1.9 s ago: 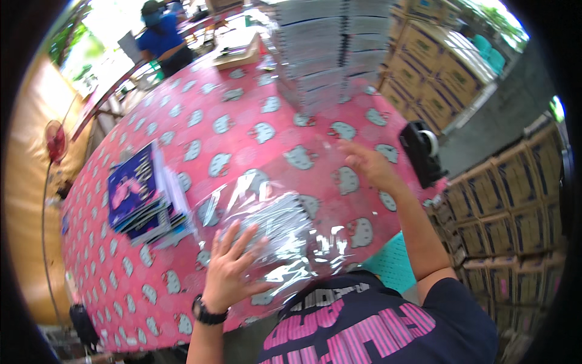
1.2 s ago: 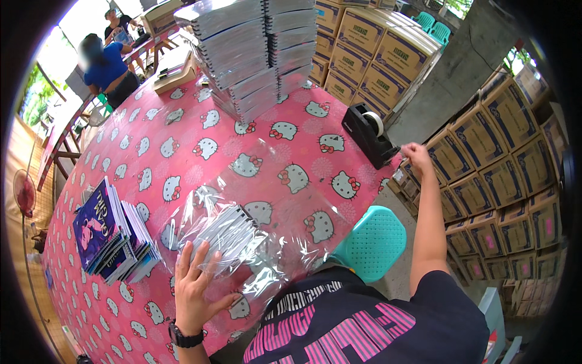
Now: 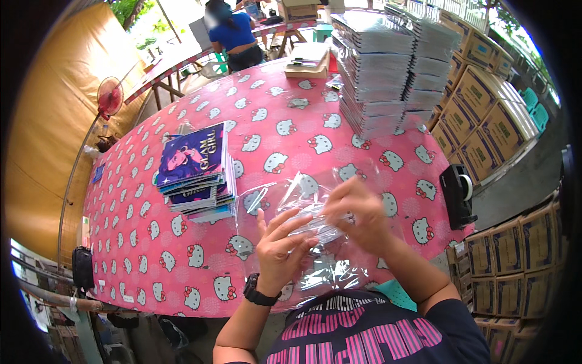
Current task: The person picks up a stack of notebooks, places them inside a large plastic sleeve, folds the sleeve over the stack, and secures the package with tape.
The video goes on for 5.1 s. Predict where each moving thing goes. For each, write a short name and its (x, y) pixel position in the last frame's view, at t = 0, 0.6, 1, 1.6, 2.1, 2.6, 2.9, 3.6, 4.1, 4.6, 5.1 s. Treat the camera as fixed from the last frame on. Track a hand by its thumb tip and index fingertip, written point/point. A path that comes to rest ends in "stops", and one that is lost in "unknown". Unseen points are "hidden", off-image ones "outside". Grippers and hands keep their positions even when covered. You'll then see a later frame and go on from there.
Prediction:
left hand: (313, 242)/(312, 232) (302, 214)/(308, 203) (300, 206)/(301, 194) (308, 229)/(315, 210) (308, 218)/(317, 205) (280, 206)/(270, 187) (292, 209)/(284, 199) (292, 233)/(288, 201) (300, 249)/(307, 235) (303, 240)/(305, 231) (306, 213)/(302, 208)
right hand: (327, 222)/(328, 208) (316, 194)/(304, 174) (310, 194)/(313, 192) (299, 190)/(297, 186) (293, 174)/(281, 164) (321, 180)/(314, 170) (310, 208)/(303, 193) (328, 230)/(315, 187) (330, 238)/(324, 230) (333, 233)/(326, 229) (317, 210)/(322, 202)

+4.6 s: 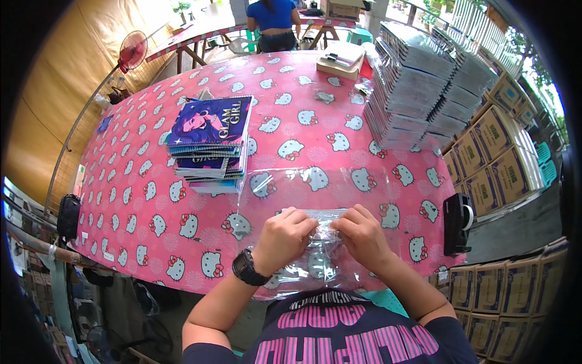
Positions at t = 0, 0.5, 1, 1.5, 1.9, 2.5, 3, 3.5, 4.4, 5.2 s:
stack of spiral notebooks in clear plastic: (323, 227) (319, 217) (317, 212) (315, 213) (312, 215) (316, 213) (316, 214) (321, 214) (428, 37) (426, 43)
left hand: (309, 231)/(314, 222) (317, 205)/(314, 200) (317, 249)/(314, 244) (312, 244)/(288, 224) (303, 245)/(283, 225) (302, 244)/(285, 225) (310, 242)/(286, 224) (307, 225)/(300, 221) (332, 207)/(337, 174) (221, 206)/(207, 195)
right hand: (341, 230)/(335, 225) (329, 205)/(335, 198) (327, 248)/(331, 246) (317, 242)/(328, 234) (454, 225)/(457, 225) (456, 259)/(455, 264) (320, 249)/(329, 230) (329, 230)/(346, 201) (451, 36)/(443, 50) (236, 124)/(235, 130)

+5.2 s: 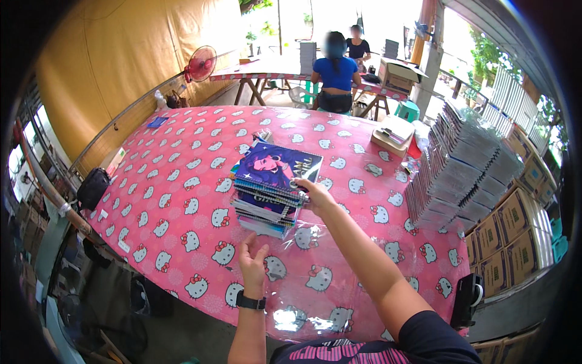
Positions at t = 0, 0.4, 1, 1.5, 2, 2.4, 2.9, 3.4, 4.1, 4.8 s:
stack of Glam Girl spiral notebooks: (277, 171) (311, 233) (319, 311) (349, 288) (343, 294) (345, 280) (340, 282) (344, 280) (346, 284) (347, 284)
clear plastic sleeve: (341, 278) (341, 278) (341, 278) (341, 278) (341, 278) (341, 278) (348, 285) (343, 279) (332, 283) (330, 285)
left hand: (267, 246)/(254, 233) (286, 248)/(289, 240) (306, 283)/(322, 269) (323, 303)/(324, 281) (326, 306)/(326, 293) (334, 273)/(331, 272) (326, 274)/(307, 271) (328, 273)/(308, 262) (320, 268)/(317, 267) (339, 283)/(316, 270)
right hand: (300, 177)/(295, 182) (346, 246)/(339, 247) (343, 313)/(321, 313) (351, 311)/(376, 276) (345, 311)/(362, 283) (391, 274)/(399, 267) (403, 287)/(408, 283) (330, 303)/(330, 290) (362, 294)/(376, 279) (347, 293)/(370, 274)

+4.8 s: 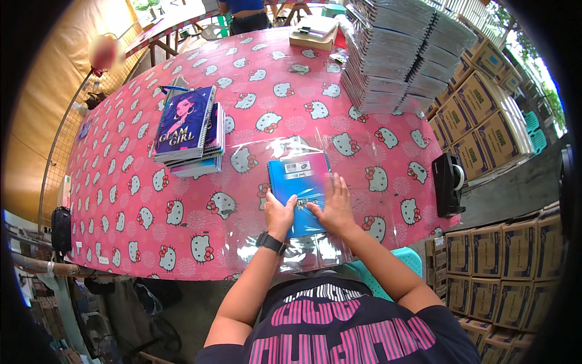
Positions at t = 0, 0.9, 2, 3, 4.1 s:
clear plastic sleeve: (291, 200) (290, 198) (309, 186) (313, 190) (316, 197)
left hand: (298, 195)/(270, 189) (276, 214)/(276, 193) (280, 201)/(274, 176) (309, 204)/(304, 173) (308, 204)/(302, 174)
right hand: (309, 203)/(327, 175) (292, 196)/(300, 190) (309, 201)/(304, 196) (302, 230)/(292, 211) (415, 202)/(415, 208)

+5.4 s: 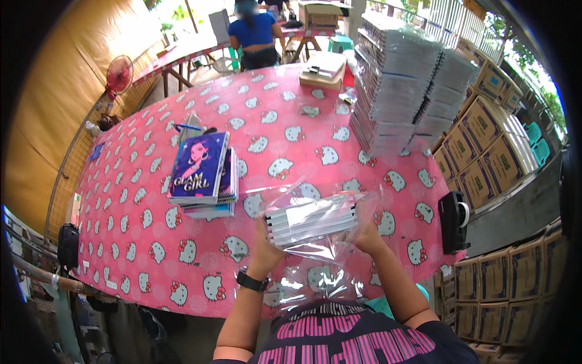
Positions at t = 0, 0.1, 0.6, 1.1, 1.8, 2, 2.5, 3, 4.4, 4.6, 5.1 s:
stack of Glam Girl spiral notebooks: (311, 221) (312, 225) (313, 224) (309, 239) (313, 236) (315, 235) (316, 238) (316, 230) (321, 226) (320, 227) (317, 229)
clear plastic sleeve: (316, 221) (317, 225) (314, 224) (311, 234) (313, 231) (315, 231) (316, 238) (316, 230) (321, 224) (320, 225) (317, 226)
left hand: (301, 244)/(275, 209) (304, 253)/(279, 213) (310, 251)/(287, 218) (296, 264)/(288, 234) (292, 274)/(288, 236) (289, 275)/(288, 236) (301, 275)/(317, 236) (290, 272)/(310, 233) (304, 251)/(309, 234) (316, 251)/(315, 228) (293, 237)/(271, 200)
right hand: (331, 238)/(342, 193) (332, 244)/(338, 199) (337, 249)/(337, 217) (341, 265)/(319, 246) (350, 274)/(317, 249) (354, 278)/(318, 237) (340, 254)/(317, 211) (464, 237)/(467, 238) (339, 253)/(342, 236) (336, 232)/(341, 220) (339, 195)/(337, 176)

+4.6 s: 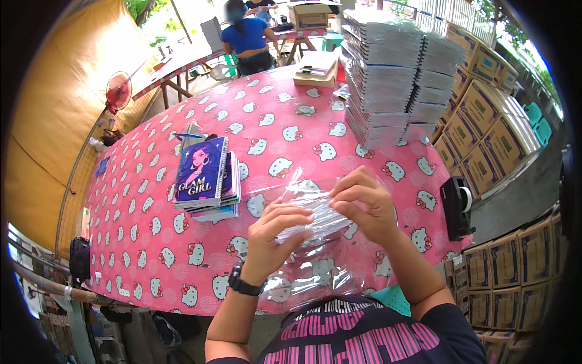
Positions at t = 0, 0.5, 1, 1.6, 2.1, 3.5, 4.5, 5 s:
clear plastic sleeve: (314, 217) (314, 219) (310, 224) (313, 228) (310, 216) (312, 219) stops
left hand: (313, 242)/(310, 219) (291, 230)/(268, 197) (315, 238)/(306, 200) (298, 237)/(302, 230) (299, 212)/(292, 208) (328, 246)/(330, 213) (345, 251)/(339, 215) (331, 238)/(327, 201)
right hand: (330, 222)/(333, 210) (334, 187)/(332, 169) (328, 240)/(318, 217) (331, 227)/(326, 224) (311, 208)/(318, 195) (473, 229)/(472, 232) (310, 204)/(318, 186) (330, 206)/(336, 201)

